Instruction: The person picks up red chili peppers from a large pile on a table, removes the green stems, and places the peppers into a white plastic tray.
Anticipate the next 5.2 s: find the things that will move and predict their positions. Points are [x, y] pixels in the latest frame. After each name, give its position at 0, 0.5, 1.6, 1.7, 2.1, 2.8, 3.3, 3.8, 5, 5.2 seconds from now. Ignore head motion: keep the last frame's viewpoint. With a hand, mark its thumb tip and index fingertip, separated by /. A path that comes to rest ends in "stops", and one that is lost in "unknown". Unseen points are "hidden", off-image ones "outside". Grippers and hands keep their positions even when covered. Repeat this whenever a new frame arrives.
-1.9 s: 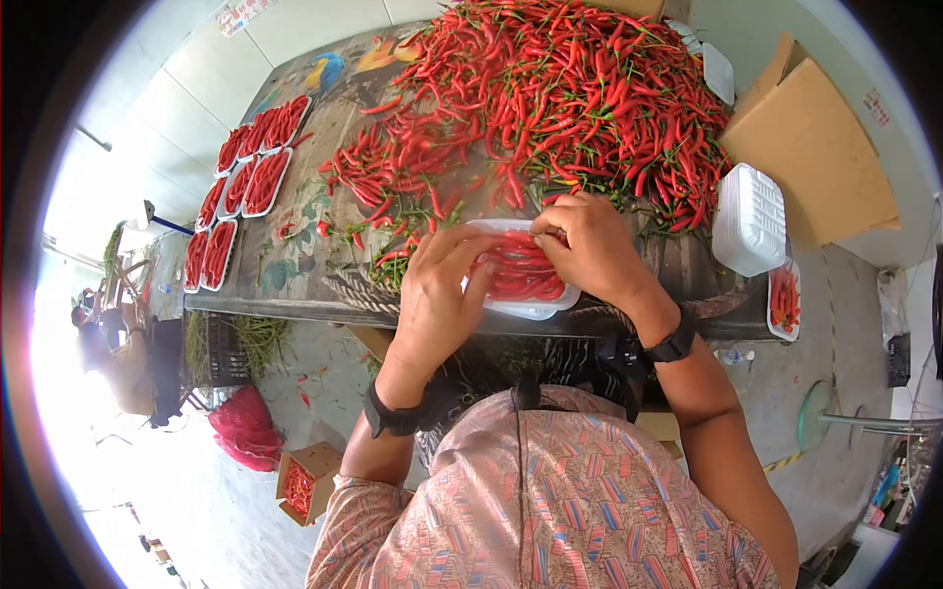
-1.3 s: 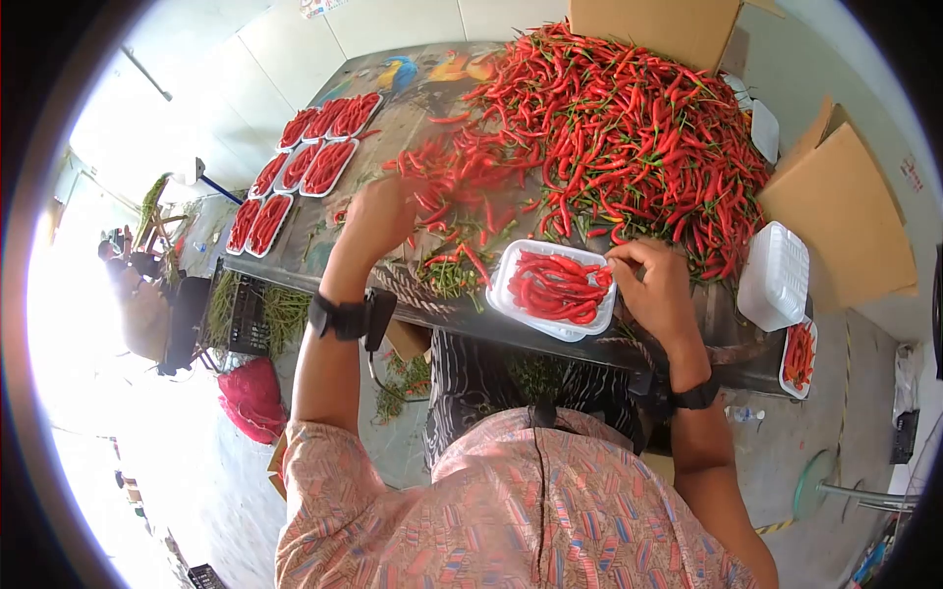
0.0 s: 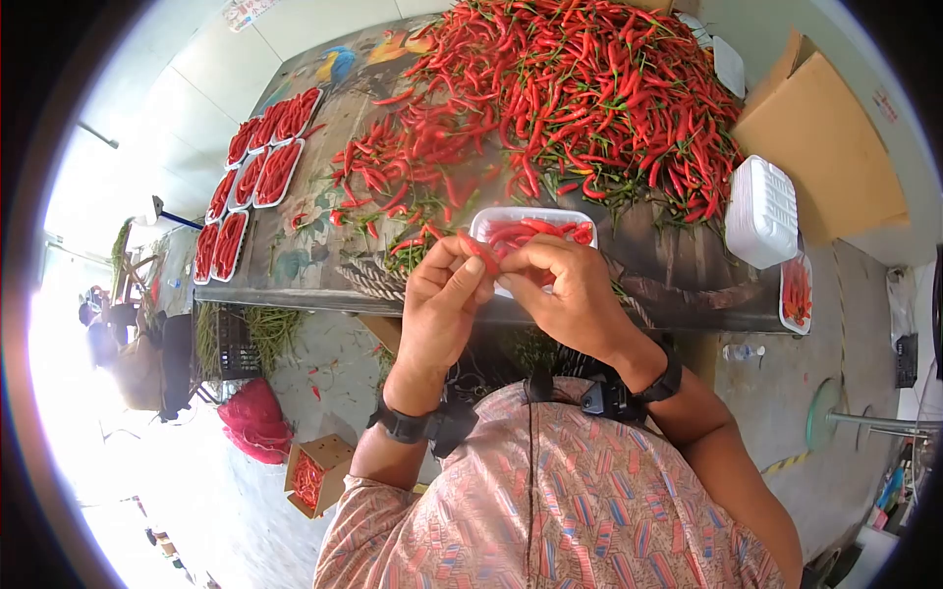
red chili pepper: [480, 255] [489, 258] [519, 246] [518, 246] hidden hidden hidden hidden hidden hidden
red chili pepper: hidden hidden hidden hidden hidden hidden hidden [393, 213] [579, 196] [551, 232]
left hand: [473, 256]/[478, 252] [482, 271]/[487, 250] [497, 243]/[503, 232] [496, 244]/[504, 230] [499, 241]/[508, 225] [420, 244]/[438, 222] [401, 223]/[403, 212] [386, 212]/[387, 195] [449, 258]/[443, 240] [474, 258]/[471, 241]
right hand: [505, 282]/[503, 268] [532, 314]/[550, 309] [579, 260]/[589, 262] [577, 258]/[586, 261] [572, 250]/[573, 239] [584, 253]/[585, 245] [573, 256]/[571, 248] [521, 260]/[516, 250] [579, 231]/[572, 218] [589, 247]/[577, 236]

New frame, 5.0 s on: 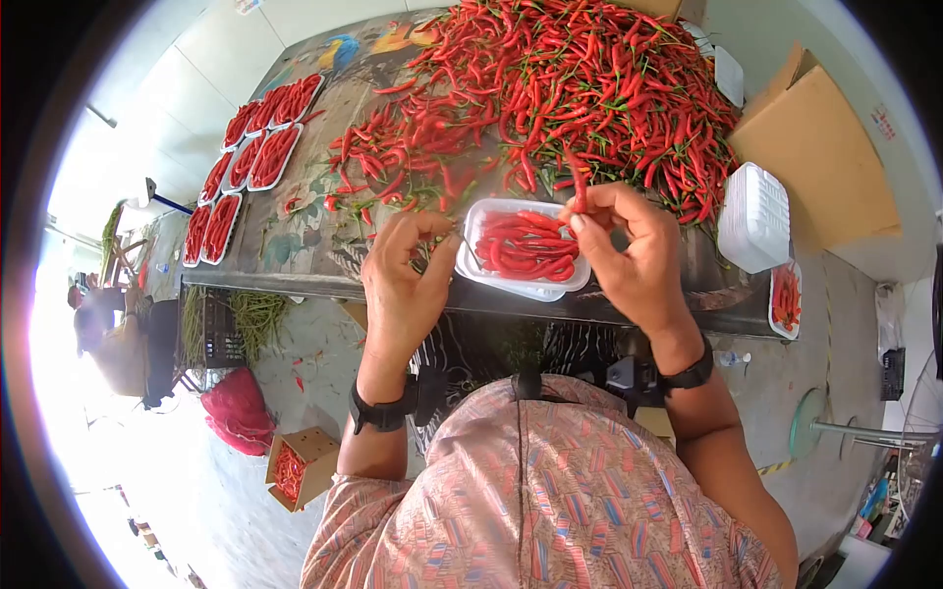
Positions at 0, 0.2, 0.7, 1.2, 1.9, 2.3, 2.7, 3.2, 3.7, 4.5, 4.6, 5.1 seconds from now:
white plastic tray of chilies: [525, 246] [525, 246] [525, 246] [525, 246] [523, 248] [525, 246] [539, 233] [539, 224] [540, 224] [546, 220] stops
red chili pepper: [579, 188] [548, 225] [543, 221] hidden hidden hidden hidden hidden hidden hidden hidden hidden
red chili pepper: hidden hidden hidden hidden hidden hidden hidden hidden hidden [451, 198] [486, 223] [546, 258]
left hand: [445, 245]/[440, 227] [471, 247]/[468, 229] [496, 250]/[500, 234] [494, 246]/[498, 232] [480, 275]/[463, 229] [487, 285]/[459, 211] [495, 268]/[473, 203] [466, 255]/[464, 211] [386, 207]/[391, 189] [451, 213]/[454, 205] [493, 238]/[496, 228] [554, 277]/[562, 268]
right hand: [578, 222]/[571, 210] [585, 241]/[574, 229] [576, 241]/[572, 235] [572, 239]/[573, 231] [584, 265]/[598, 218] [560, 299]/[595, 222] [566, 274]/[597, 208] [576, 260]/[600, 200] [582, 263]/[606, 206] [598, 266]/[614, 218] [606, 274]/[617, 231] [567, 289]/[571, 282]

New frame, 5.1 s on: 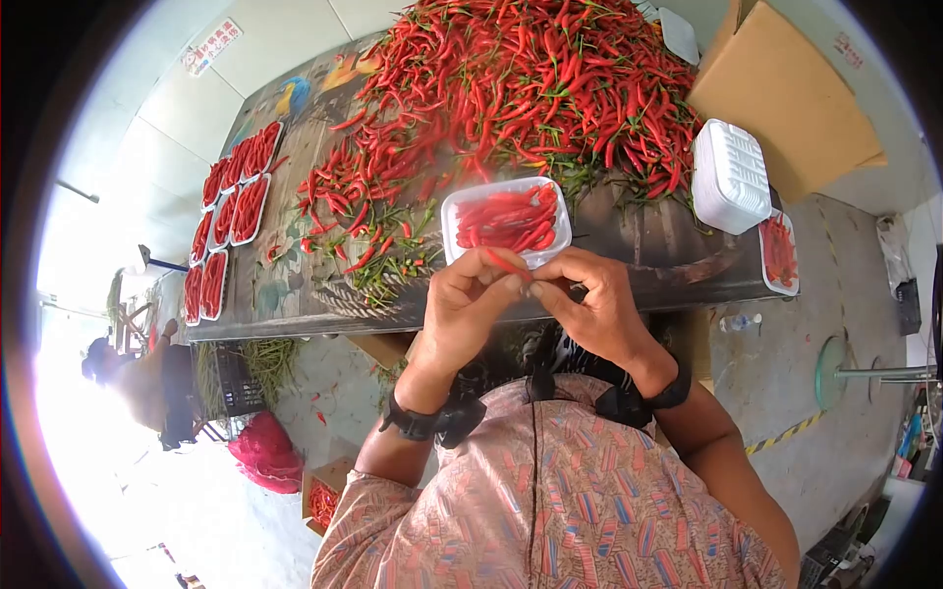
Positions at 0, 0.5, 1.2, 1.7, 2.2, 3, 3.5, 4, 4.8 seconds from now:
red chili pepper: [504, 264] [511, 272] [511, 246] hidden hidden hidden hidden hidden hidden
left hand: [515, 280]/[521, 271] [499, 285]/[511, 266] [479, 246]/[477, 235] [478, 230]/[475, 222] [477, 229]/[477, 219] [478, 224]/[479, 216] [474, 223]/[477, 216] [453, 229]/[454, 215] [438, 222]/[441, 209]
right hand: [531, 290]/[534, 282] [537, 312]/[545, 298] [546, 258]/[543, 243] [559, 258]/[557, 241] [557, 250]/[553, 237] [555, 245]/[552, 233] [554, 246]/[550, 234] [516, 244]/[510, 228] [523, 236]/[514, 219]

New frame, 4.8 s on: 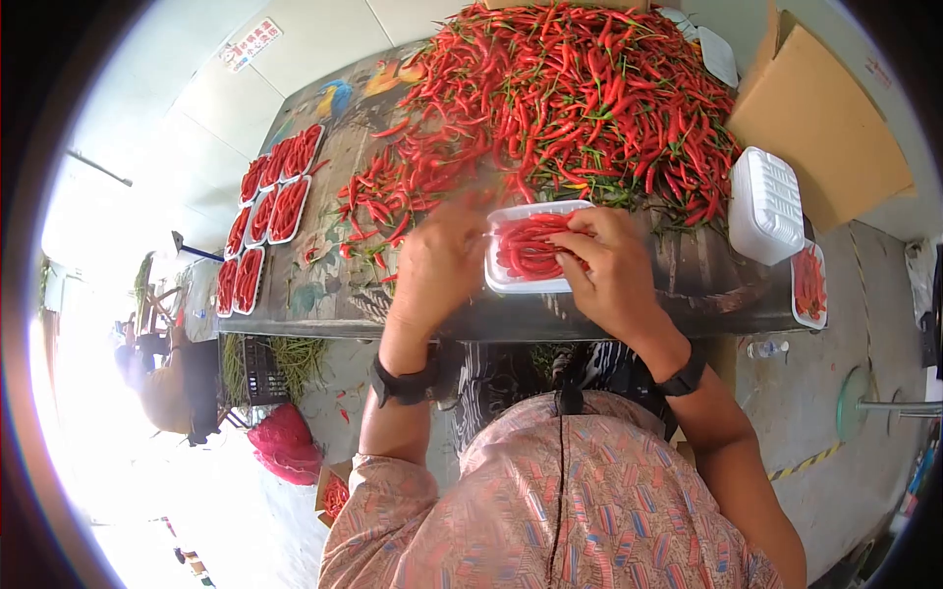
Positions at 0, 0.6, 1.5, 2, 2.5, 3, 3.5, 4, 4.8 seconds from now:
small red chili pepper: hidden hidden [555, 294] [518, 352] [403, 346] hidden hidden hidden hidden
curved red chili pepper: hidden hidden [414, 243] [414, 243] [414, 243] [418, 246] [444, 259] [548, 269] [566, 286]
left hand: [480, 240]/[483, 228] [410, 199]/[404, 195] [528, 311]/[522, 305] [516, 381]/[505, 368] [409, 356]/[414, 365] [401, 262]/[406, 244] [432, 269]/[434, 254] [535, 304]/[534, 292] [551, 318]/[554, 319]
right hand: [562, 260]/[555, 243] [598, 271]/[597, 256] [540, 304]/[537, 287] [512, 370]/[507, 354] [509, 357]/[499, 338] [531, 353]/[524, 336] [539, 310]/[533, 294] [556, 288]/[549, 273] [575, 294]/[560, 290]

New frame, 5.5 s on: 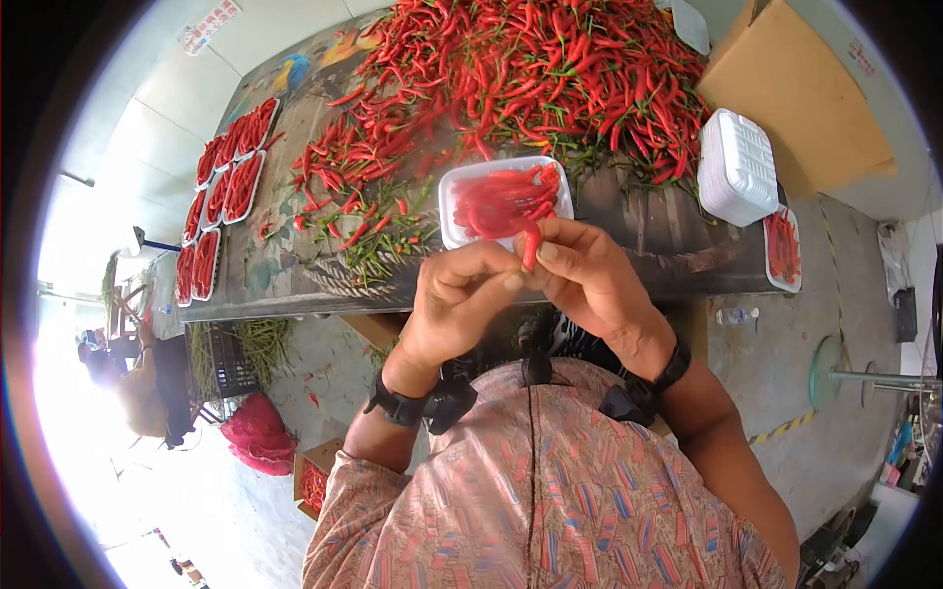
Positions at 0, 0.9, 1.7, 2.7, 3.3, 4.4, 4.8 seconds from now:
curved red chili pepper: [530, 244] [541, 211] hidden hidden hidden hidden hidden
left hand: [515, 274]/[523, 278] [539, 310]/[539, 310] [493, 208]/[493, 196] [498, 202]/[495, 203] [511, 209]/[508, 199] [508, 206]/[502, 196] [506, 200]/[504, 166]
right hand: [544, 248]/[520, 239] [555, 216]/[555, 205] [539, 199]/[538, 189] [548, 192]/[542, 183] [556, 196]/[551, 180] [549, 188]/[543, 181] [550, 193]/[544, 184]

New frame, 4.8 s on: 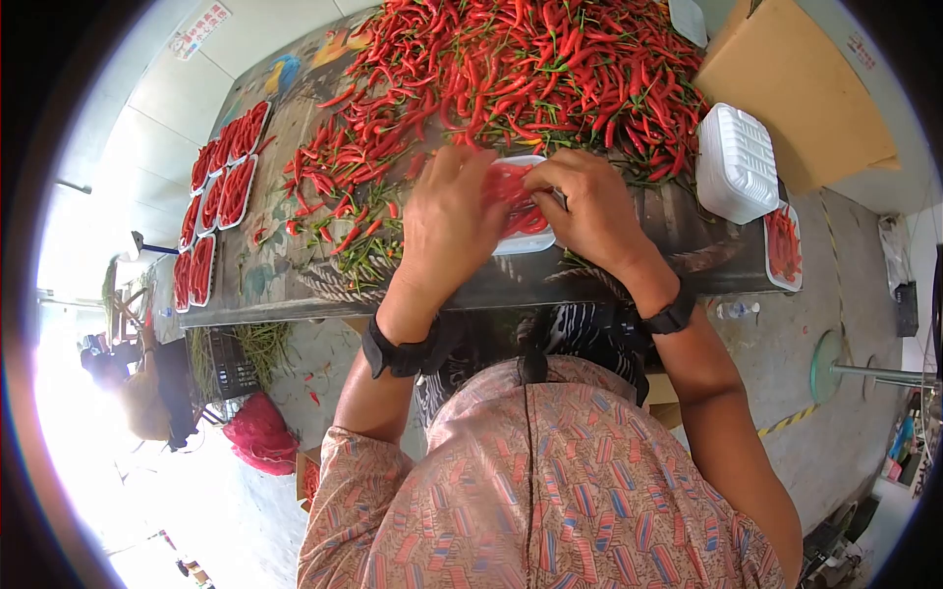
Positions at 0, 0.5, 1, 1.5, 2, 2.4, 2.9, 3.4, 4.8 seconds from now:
red chili pepper: hidden hidden hidden hidden hidden hidden [359, 204] [467, 249] [486, 287]
left hand: [496, 202]/[493, 167] [500, 203]/[498, 171] [496, 204]/[495, 173] [435, 221]/[432, 199] [322, 212]/[323, 203] [338, 218]/[335, 209] [354, 204]/[355, 189] [469, 264]/[464, 260] [465, 285]/[465, 262]
right hand: [541, 193]/[535, 185] [537, 189]/[531, 181] [537, 193]/[530, 180] [536, 197]/[532, 184] [554, 201]/[553, 192] [560, 213]/[562, 205] [525, 222]/[526, 212] [481, 262]/[476, 243] [501, 292]/[491, 285]

